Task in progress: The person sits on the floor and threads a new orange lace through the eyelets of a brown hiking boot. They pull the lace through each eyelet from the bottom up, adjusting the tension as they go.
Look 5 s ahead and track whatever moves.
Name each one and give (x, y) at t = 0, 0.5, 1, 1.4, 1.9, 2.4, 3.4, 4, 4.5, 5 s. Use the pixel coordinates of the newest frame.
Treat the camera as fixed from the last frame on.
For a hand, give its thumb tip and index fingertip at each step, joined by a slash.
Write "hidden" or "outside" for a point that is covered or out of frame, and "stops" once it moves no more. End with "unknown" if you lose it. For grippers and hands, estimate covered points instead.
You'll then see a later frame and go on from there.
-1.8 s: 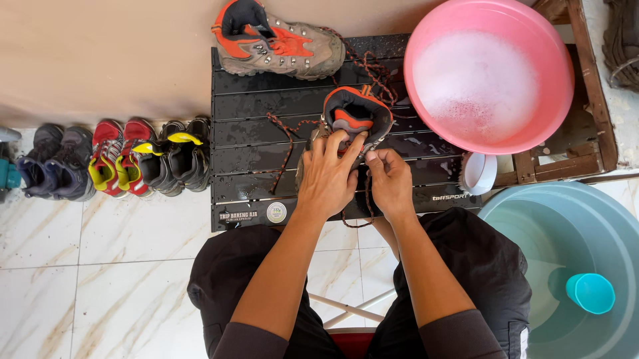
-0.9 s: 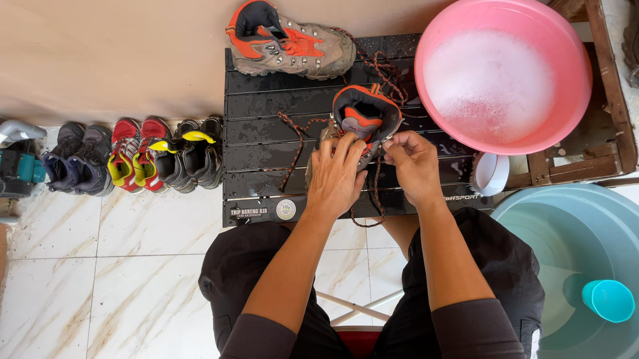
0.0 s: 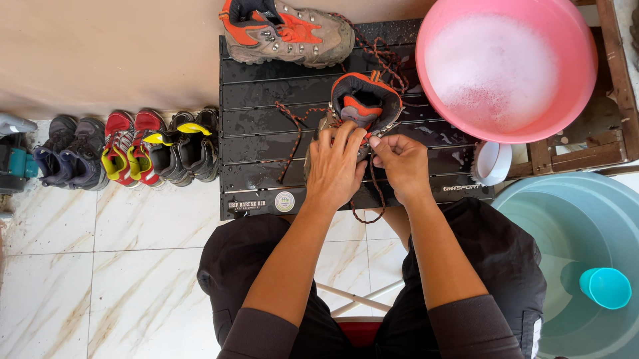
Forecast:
brown and orange hiking boot: (357, 124) (358, 123) (357, 119) (357, 117) (353, 128) (352, 141) stops
orange and black patterned bootlace: (371, 155) (372, 161) (369, 163) (365, 186) (353, 137) (353, 144) (356, 149) stops
left hand: (361, 164)/(363, 133) (363, 153)/(380, 124) (363, 151)/(374, 109) (364, 149)/(374, 106) (329, 152)/(315, 122) (334, 156)/(330, 141) (337, 141)/(332, 142) (341, 144)/(328, 138) (317, 145)/(314, 145) (330, 143)/(318, 127)
right hand: (372, 136)/(375, 143) (378, 142)/(369, 149) (374, 146)/(366, 153) (373, 166)/(369, 169) (389, 150)/(392, 139) (407, 135)/(406, 112) (379, 108)/(385, 102) (386, 108)/(390, 108) stops

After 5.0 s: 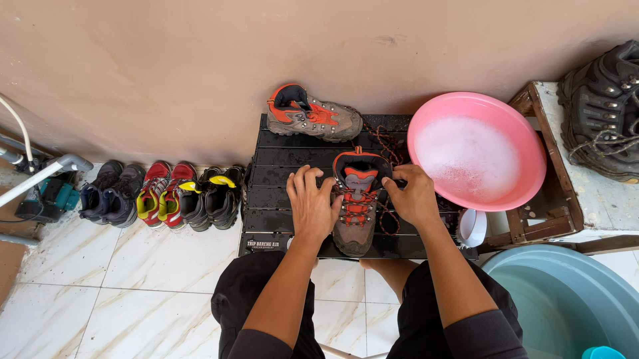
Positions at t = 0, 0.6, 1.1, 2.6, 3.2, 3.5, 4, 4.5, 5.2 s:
left hand: (339, 198)/(331, 185) (341, 196)/(335, 194) (329, 193)/(322, 187) (335, 185)/(343, 172) (339, 186)/(340, 175) (341, 185)/(339, 167) (339, 185)/(334, 165) (338, 183)/(335, 164) (349, 236)/(332, 171)
right hand: (387, 178)/(389, 177) (387, 177)/(390, 176) (385, 179)/(392, 178) (351, 196)/(354, 190) (349, 206)/(355, 201) (353, 215)/(357, 206) (344, 222)/(351, 214) (351, 217)/(359, 217) (348, 209)/(358, 208)

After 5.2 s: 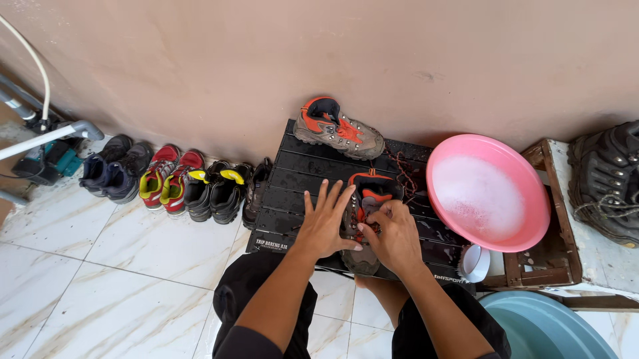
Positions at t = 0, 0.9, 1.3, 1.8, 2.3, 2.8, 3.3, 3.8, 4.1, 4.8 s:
left hand: (359, 250)/(354, 185) (354, 243)/(343, 213) (363, 277)/(381, 257) (368, 270)/(368, 256) (384, 261)/(350, 210) (372, 242)/(347, 196) (363, 234)/(351, 193) (369, 241)/(350, 200) (369, 241)/(350, 203) (360, 232)/(349, 202)
right hand: (362, 224)/(371, 225) (361, 233)/(370, 233) (362, 227)/(368, 228) (370, 229)/(375, 232) (369, 225)/(382, 234) (368, 230)/(380, 237) (365, 225)/(372, 236) (370, 229)/(376, 231) (371, 230)/(374, 234) (355, 221)/(365, 221)

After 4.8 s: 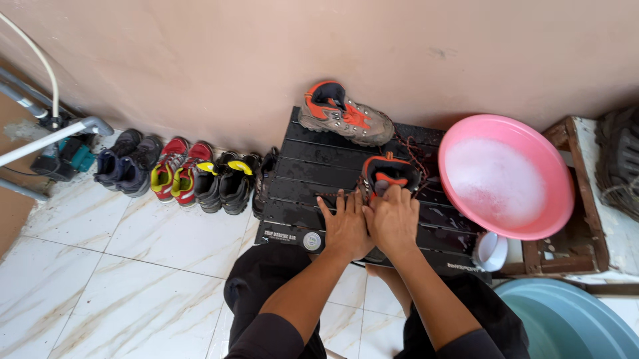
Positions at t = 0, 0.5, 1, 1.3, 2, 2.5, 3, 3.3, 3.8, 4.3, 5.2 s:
orange and black patterned bootlace: (371, 202) (377, 210) (381, 208) (381, 213) stops
left hand: (370, 222)/(358, 192) (384, 230)/(359, 193) (380, 233)/(360, 195) (376, 231)/(360, 193) (374, 229)/(360, 195) (373, 236)/(360, 196) (368, 230)/(360, 194) (364, 200)/(354, 174) (338, 169)/(339, 182) (384, 237)/(361, 178) (373, 230)/(364, 186)
right hand: (365, 212)/(376, 211) (382, 215)/(387, 216) (389, 258)/(394, 254) (380, 222)/(389, 218) (377, 226)/(382, 230) (376, 243)/(384, 249) (376, 252)/(383, 261) (398, 234)/(405, 235) (389, 243)/(396, 246) (388, 243)/(397, 250) (373, 230)/(382, 234)

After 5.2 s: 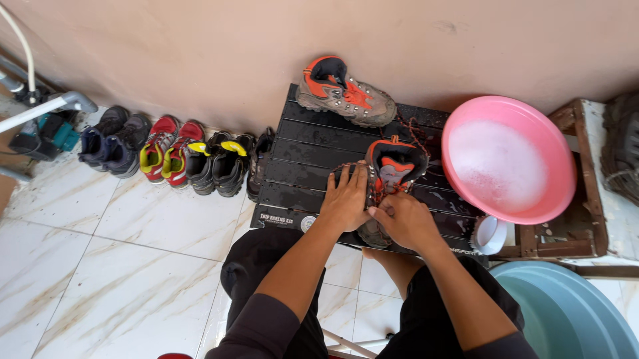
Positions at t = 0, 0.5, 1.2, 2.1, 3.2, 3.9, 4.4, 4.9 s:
brown and orange hiking boot: (387, 191) (387, 191) (388, 190) (386, 190) (382, 190) (382, 190) (375, 194) (374, 198)
left hand: (373, 213)/(363, 168) (371, 216)/(361, 171) (374, 219)/(361, 169) (374, 214)/(360, 167) (372, 180)/(358, 155) (372, 168)/(362, 147) (370, 167)/(359, 147) (363, 172)/(353, 174)
right hand: (372, 213)/(381, 217) (378, 225)/(381, 225) (375, 206)/(382, 214) (381, 210)/(387, 218) (377, 222)/(381, 221) (376, 212)/(388, 213) (371, 265)/(378, 262) (419, 214)/(420, 215)

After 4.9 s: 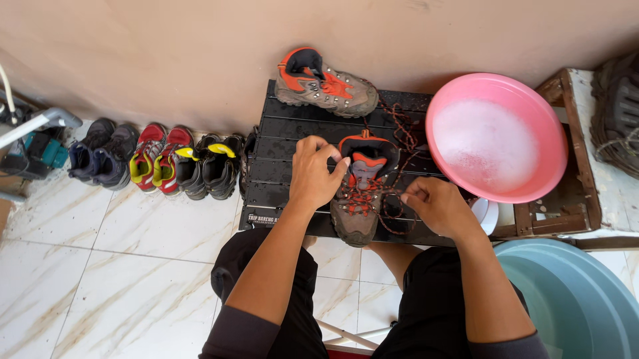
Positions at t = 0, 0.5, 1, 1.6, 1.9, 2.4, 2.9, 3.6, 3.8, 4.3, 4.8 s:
orange and black patterned bootlace: (367, 195) (370, 194) (372, 197) (361, 194) (370, 197) (354, 191) (357, 194) (358, 194) (358, 194) (362, 195) (364, 193)
left hand: (347, 163)/(337, 165) (353, 191)/(368, 162) (372, 204)/(367, 204) (339, 183)/(341, 162) (362, 197)/(374, 184) (286, 193)/(289, 160) (331, 196)/(325, 188) (347, 177)/(349, 153) (345, 166)/(348, 161) stops
right hand: (407, 200)/(409, 201) (405, 201)/(398, 204) (374, 211)/(380, 213) (385, 199)/(386, 192) (382, 197)/(384, 190) (385, 200)/(386, 197) (409, 217)/(406, 201) (377, 185)/(374, 176) (375, 185)/(374, 177) (385, 185)/(390, 177) (398, 180)/(398, 176)

